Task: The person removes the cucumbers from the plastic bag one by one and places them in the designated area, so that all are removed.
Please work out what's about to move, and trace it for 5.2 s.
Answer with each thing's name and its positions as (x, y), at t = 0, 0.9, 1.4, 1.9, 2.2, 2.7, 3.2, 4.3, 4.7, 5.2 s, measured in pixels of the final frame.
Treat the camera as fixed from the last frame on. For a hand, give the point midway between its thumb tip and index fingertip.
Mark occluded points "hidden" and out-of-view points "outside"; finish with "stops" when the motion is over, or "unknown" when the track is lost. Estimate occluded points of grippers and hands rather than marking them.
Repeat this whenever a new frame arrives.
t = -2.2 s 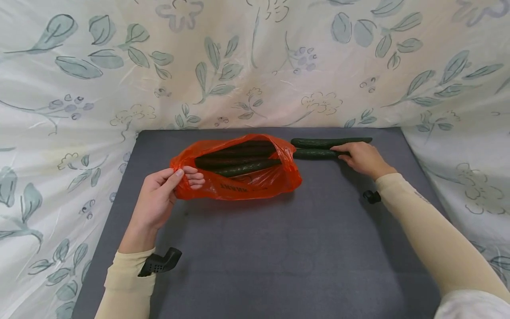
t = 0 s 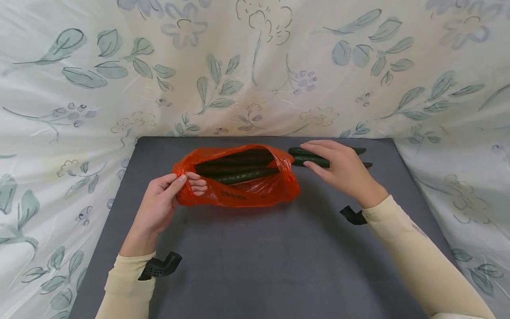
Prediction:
red plastic bag: (237, 189) (236, 189) (233, 193) (234, 195) stops
dark green cucumber: (244, 176) (244, 176) (244, 176) (244, 176) (244, 176) (244, 176) (232, 184) (233, 188) stops
right hand: (305, 158) (252, 173) (235, 179) (231, 178) (228, 177) (229, 179) (232, 183) (235, 187) (234, 186) (230, 182)

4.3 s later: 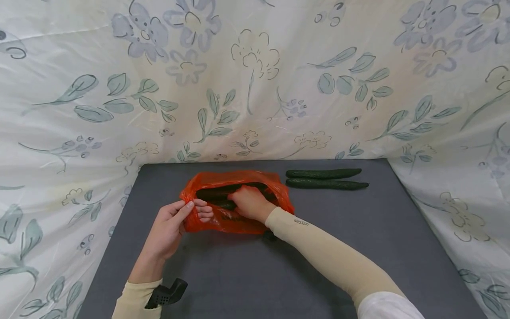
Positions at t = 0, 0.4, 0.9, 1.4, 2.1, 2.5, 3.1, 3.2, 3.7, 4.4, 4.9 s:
dark green cucumber: (230, 205) (230, 207) (228, 207) (228, 204) (235, 206) (237, 207) (244, 213) (246, 214) (251, 209) (307, 177) (327, 176)
right hand: (235, 207) (233, 206) (229, 202) (229, 201) (230, 208) (230, 210) (235, 211) (237, 211) (250, 203) (297, 173) (315, 174)

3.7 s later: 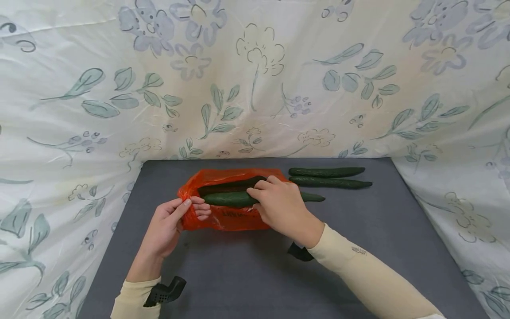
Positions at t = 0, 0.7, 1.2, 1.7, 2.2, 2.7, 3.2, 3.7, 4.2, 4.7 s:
dark green cucumber: (261, 198) (312, 172) (332, 172) (339, 176) (343, 181) (342, 185) (340, 192) (337, 196) (335, 196) (333, 195)
right hand: (253, 200) (301, 170) (319, 172) (327, 175) (330, 179) (335, 185) (333, 193) (330, 197) stops

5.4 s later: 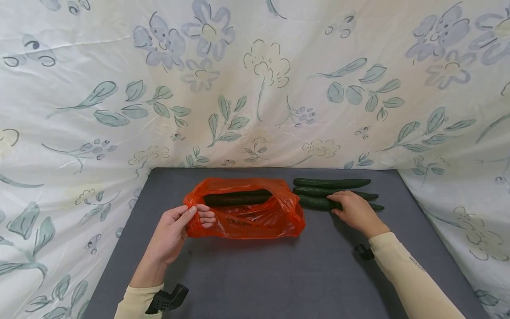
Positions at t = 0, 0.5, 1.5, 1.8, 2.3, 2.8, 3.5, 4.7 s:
right hand: (332, 206) (331, 203) (314, 193) (309, 194) (294, 201) (276, 208) (264, 211) (243, 210)

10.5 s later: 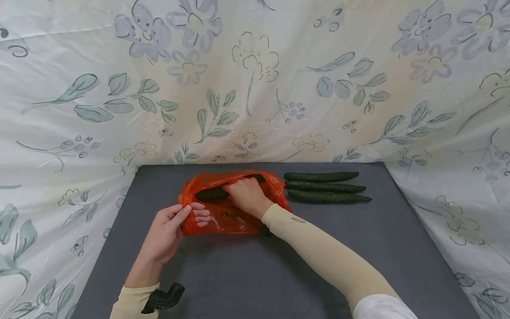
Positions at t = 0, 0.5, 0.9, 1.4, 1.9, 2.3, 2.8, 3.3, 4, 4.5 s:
dark green cucumber: (227, 193) (227, 195) (226, 195) (228, 196) (231, 202) (234, 202) (237, 200) (244, 196) (260, 189) (280, 182)
right hand: (229, 195) (230, 195) (227, 197) (229, 199) (230, 204) (231, 205) (236, 203) (244, 199) (263, 191) (283, 183)

